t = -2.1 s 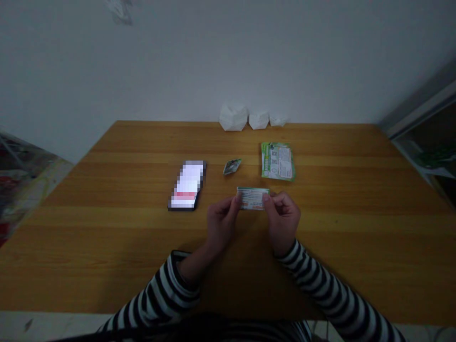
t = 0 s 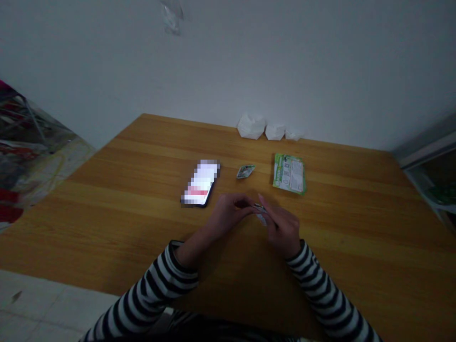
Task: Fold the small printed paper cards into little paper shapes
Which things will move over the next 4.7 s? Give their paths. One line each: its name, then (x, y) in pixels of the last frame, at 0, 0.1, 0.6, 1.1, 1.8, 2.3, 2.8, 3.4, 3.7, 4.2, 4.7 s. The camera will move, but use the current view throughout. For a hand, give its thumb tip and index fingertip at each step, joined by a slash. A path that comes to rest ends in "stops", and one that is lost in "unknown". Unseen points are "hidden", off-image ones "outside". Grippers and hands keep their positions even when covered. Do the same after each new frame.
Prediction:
small printed paper card: (261, 213) (260, 212) (260, 212) (254, 217) (258, 211) (259, 209) (262, 207) (257, 205) (255, 207) (256, 204) (252, 223)
left hand: (257, 209)/(254, 209) (255, 210)/(252, 210) (258, 201)/(260, 210) (259, 201)/(259, 208) (258, 201)/(255, 212) (259, 204)/(262, 209) (260, 208)/(259, 211) (254, 197)/(256, 203) (254, 201)/(253, 211) (258, 199)/(262, 202) (259, 215)/(256, 228)
right hand: (265, 215)/(259, 197) (264, 216)/(257, 197) (264, 209)/(261, 192) (255, 208)/(248, 196) (262, 205)/(254, 199) (264, 203)/(256, 197) (268, 202)/(260, 195) (261, 205)/(258, 197) (261, 203)/(256, 198) (261, 205)/(258, 196) (257, 223)/(253, 211)

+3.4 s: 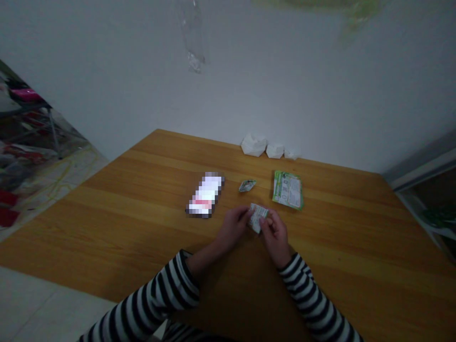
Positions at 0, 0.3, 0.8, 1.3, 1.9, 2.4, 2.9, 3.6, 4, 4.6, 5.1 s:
small printed paper card: (258, 218) (256, 220) (257, 217) (253, 235) (258, 218) (255, 220) (256, 222) stops
left hand: (255, 210)/(256, 216) (255, 214)/(253, 224) (258, 211)/(263, 215) (260, 228)/(256, 240) (260, 218)/(256, 222) (259, 213)/(254, 219) (258, 212)/(250, 219) (256, 214)/(249, 219) (256, 212)/(249, 219) (258, 212)/(246, 202) (260, 215)/(251, 206)
right hand: (262, 218)/(259, 210) (261, 216)/(257, 211) (262, 217)/(259, 209) (258, 235)/(254, 223) (258, 224)/(260, 218) (263, 219)/(265, 208) (267, 217)/(263, 226) (264, 218)/(263, 233) (265, 218)/(263, 234) (260, 219)/(262, 233) (260, 220)/(264, 237)

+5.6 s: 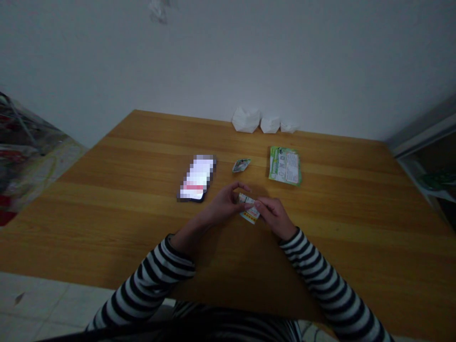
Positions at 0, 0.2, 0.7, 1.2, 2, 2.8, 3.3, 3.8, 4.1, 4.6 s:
small printed paper card: (249, 209) (250, 211) (250, 207) (265, 195) (247, 204) (256, 190) (256, 190) (258, 193) stops
left hand: (255, 208)/(249, 193) (255, 203)/(253, 195) (259, 212)/(259, 191) (252, 191)/(250, 182) (251, 200)/(252, 197) (252, 193)/(249, 194) (249, 189)/(246, 189) (250, 191)/(248, 191) (248, 189)/(247, 188) (248, 189)/(246, 187)
right hand: (254, 203)/(259, 217) (253, 201)/(256, 215) (254, 200)/(260, 213) (266, 195)/(264, 197) (248, 211)/(245, 211) (258, 196)/(258, 200) (257, 196)/(260, 201) (260, 194)/(258, 200) (258, 195)/(257, 200) (255, 195)/(261, 197)

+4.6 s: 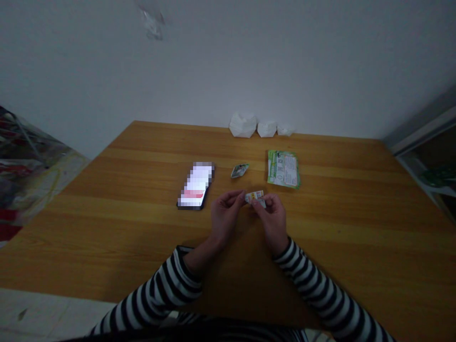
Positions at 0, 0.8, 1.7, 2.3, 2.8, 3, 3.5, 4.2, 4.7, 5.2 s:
small printed paper card: (255, 199) (258, 202) (245, 195) (252, 204) (243, 199) (237, 203) (246, 216) (250, 208) (258, 200) (256, 196)
left hand: (247, 194)/(245, 193) (251, 196)/(252, 219) (250, 194)/(254, 192) (254, 199)/(253, 212) (243, 188)/(251, 191) (242, 187)/(247, 187) (250, 201)/(253, 190) (253, 203)/(249, 187) (254, 208)/(254, 205) (254, 198)/(240, 197)
right hand: (254, 200)/(261, 201) (256, 198)/(258, 183) (253, 204)/(245, 193) (258, 198)/(253, 196) (245, 213)/(241, 192) (239, 217)/(238, 192) (257, 213)/(246, 215) (260, 211)/(251, 211) (263, 205)/(262, 207) (257, 199)/(262, 204)

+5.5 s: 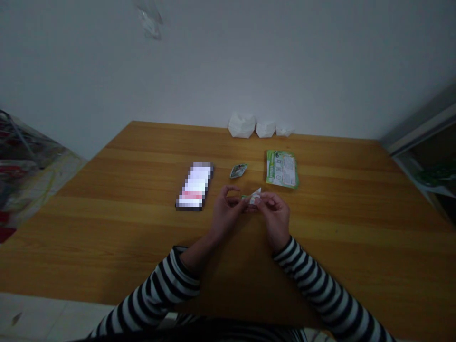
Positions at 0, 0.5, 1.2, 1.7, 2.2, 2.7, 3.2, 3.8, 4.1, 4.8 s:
small printed paper card: (254, 198) (249, 198) (259, 225) (252, 196) stops
left hand: (253, 198)/(240, 191) (250, 199)/(244, 206) (260, 231)/(267, 220) (249, 202)/(252, 202) (253, 200)/(247, 202) (251, 199)/(247, 202) (252, 197)/(247, 204) (250, 195)/(238, 191) (247, 194)/(241, 186) (253, 197)/(253, 198)
right hand: (257, 198)/(260, 197) (256, 201)/(256, 202) (257, 211)/(253, 200) (261, 216)/(255, 197) (257, 205)/(262, 207) (258, 201)/(264, 209) (254, 201)/(264, 212) (258, 198)/(257, 187) (257, 198)/(255, 185) (253, 201)/(256, 208)

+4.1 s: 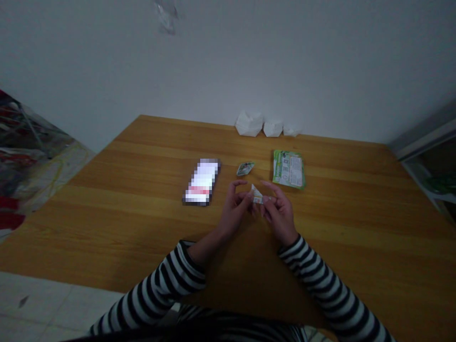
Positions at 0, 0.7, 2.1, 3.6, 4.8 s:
small printed paper card: (257, 196) (258, 194) (261, 207) (260, 196) (259, 198)
left hand: (255, 192)/(248, 184) (260, 195)/(260, 196) (268, 211)/(261, 205) (259, 202)/(261, 188) (255, 194)/(256, 191)
right hand: (263, 196)/(262, 183) (260, 199)/(261, 206) (255, 210)/(249, 195) (263, 208)/(260, 185) (262, 200)/(260, 192)

